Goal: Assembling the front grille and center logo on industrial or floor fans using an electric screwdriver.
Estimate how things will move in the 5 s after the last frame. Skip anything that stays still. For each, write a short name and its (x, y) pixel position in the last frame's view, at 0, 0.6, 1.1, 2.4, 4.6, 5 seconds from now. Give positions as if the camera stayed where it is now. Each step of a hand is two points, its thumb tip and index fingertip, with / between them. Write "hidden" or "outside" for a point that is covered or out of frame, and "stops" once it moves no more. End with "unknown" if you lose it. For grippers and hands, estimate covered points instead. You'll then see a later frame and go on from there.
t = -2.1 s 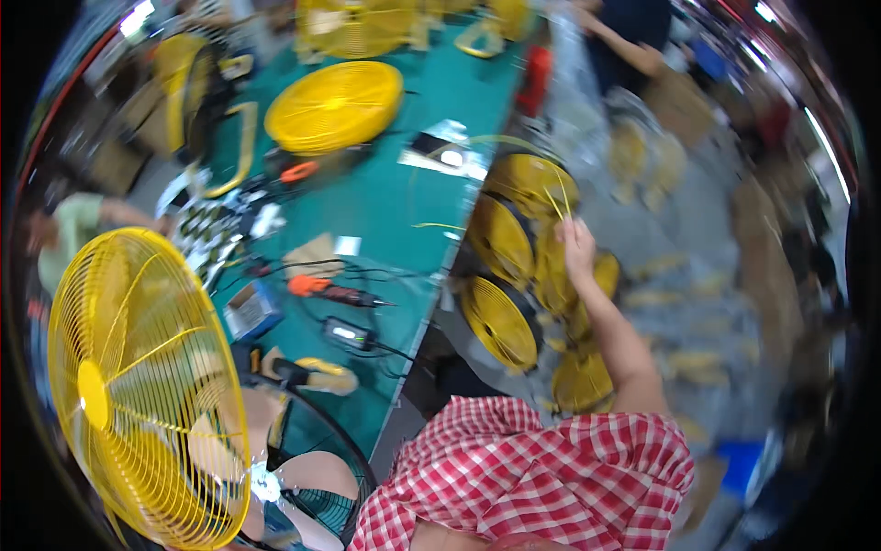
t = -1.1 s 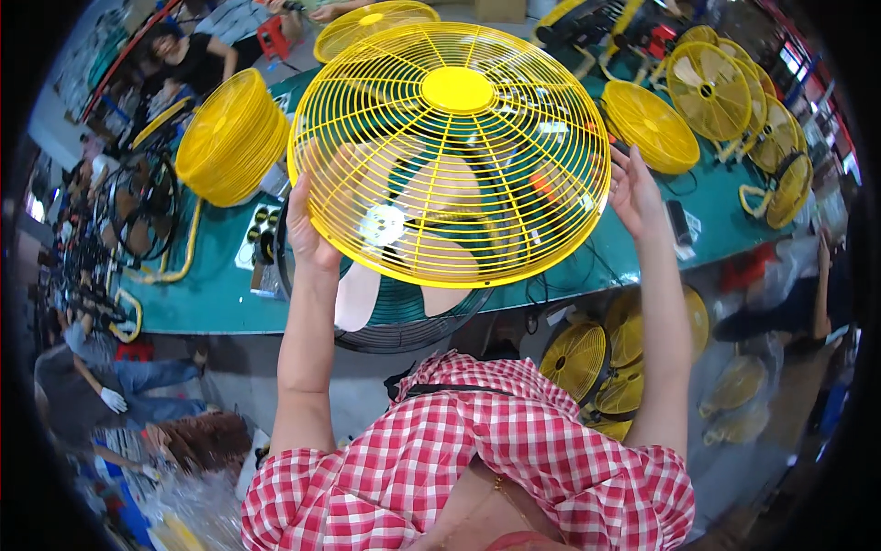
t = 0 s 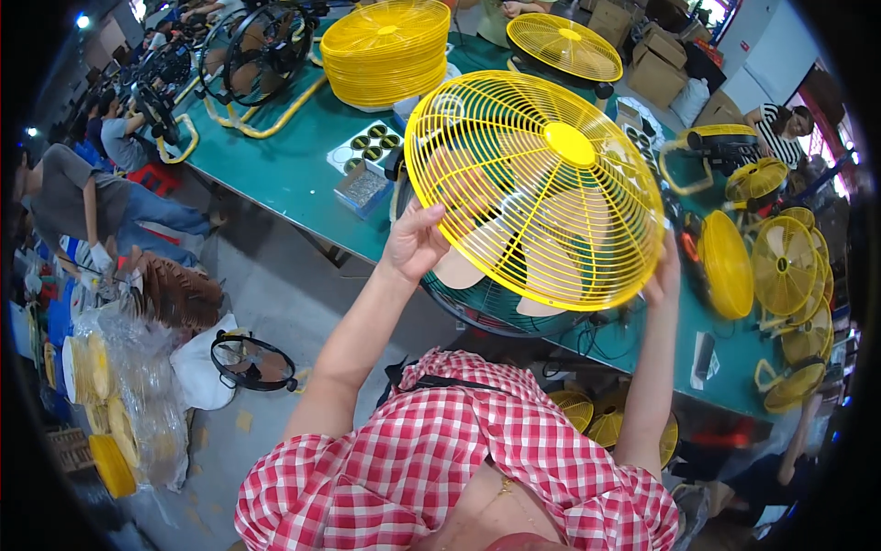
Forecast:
yellow wire front grille: (537, 190) (533, 214) (514, 224) (513, 232) (478, 235) (478, 235)
orange and black electric screwdriver: (633, 287) (633, 287) (633, 287) (633, 287) (645, 419) (586, 414)
small metal screw: hidden hidden hidden hidden (325, 179) (417, 362)
left hand: (439, 210)/(448, 161) (404, 161)/(418, 162) (433, 204)/(415, 197) (427, 207)/(413, 194) (322, 177)/(328, 175) (397, 343)/(409, 344)
right hand: (672, 233)/(647, 220) (659, 189)/(640, 187) (617, 180)/(623, 189) (608, 185)/(618, 178) (666, 432)/(698, 386) (602, 458)/(660, 373)

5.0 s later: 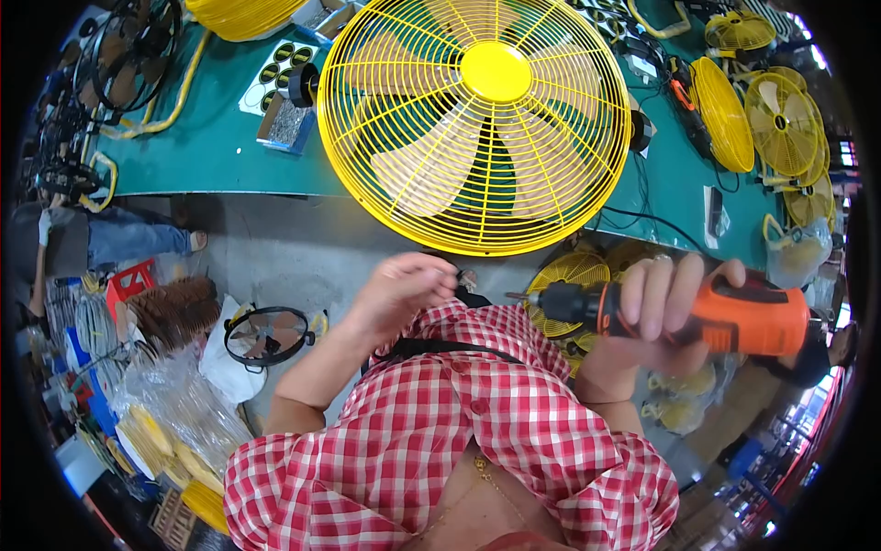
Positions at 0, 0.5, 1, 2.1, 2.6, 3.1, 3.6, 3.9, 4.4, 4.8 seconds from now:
yellow wire front grille: (476, 113) (476, 113) (476, 113) (439, 127) (426, 113) (478, 107) (482, 77) (482, 71) (487, 55) (488, 47)
floor fan body with beige blades: (474, 121) (474, 121) (474, 121) (474, 121) (474, 121) (479, 112) (479, 88) (479, 78) (484, 63) (487, 51)
orange and black electric screwdriver: (677, 313) (649, 321) (634, 314) (567, 316) (596, 271) (659, 120) (656, 132) (664, 116) (673, 107) (672, 102)
small metal screw: (456, 280) (489, 301) (497, 283) hidden hidden hidden hidden hidden hidden hidden
left hand: (427, 268)/(439, 263) (480, 300)/(493, 298) (490, 285)/(506, 284) (484, 264)/(488, 256) (473, 268)/(482, 260) (479, 189)/(483, 196) (479, 218)/(478, 212) (397, 136)/(414, 135) (285, 60)/(298, 55) (297, 45)/(312, 41)
right hand: (702, 358)/(738, 261) (660, 366)/(708, 267) (632, 374)/(679, 292) (500, 324)/(516, 288) (551, 298)/(563, 231) (643, 104)/(643, 104) (638, 130)/(642, 121) (646, 118)/(647, 107) (662, 115)/(659, 101) (663, 108)/(653, 95)

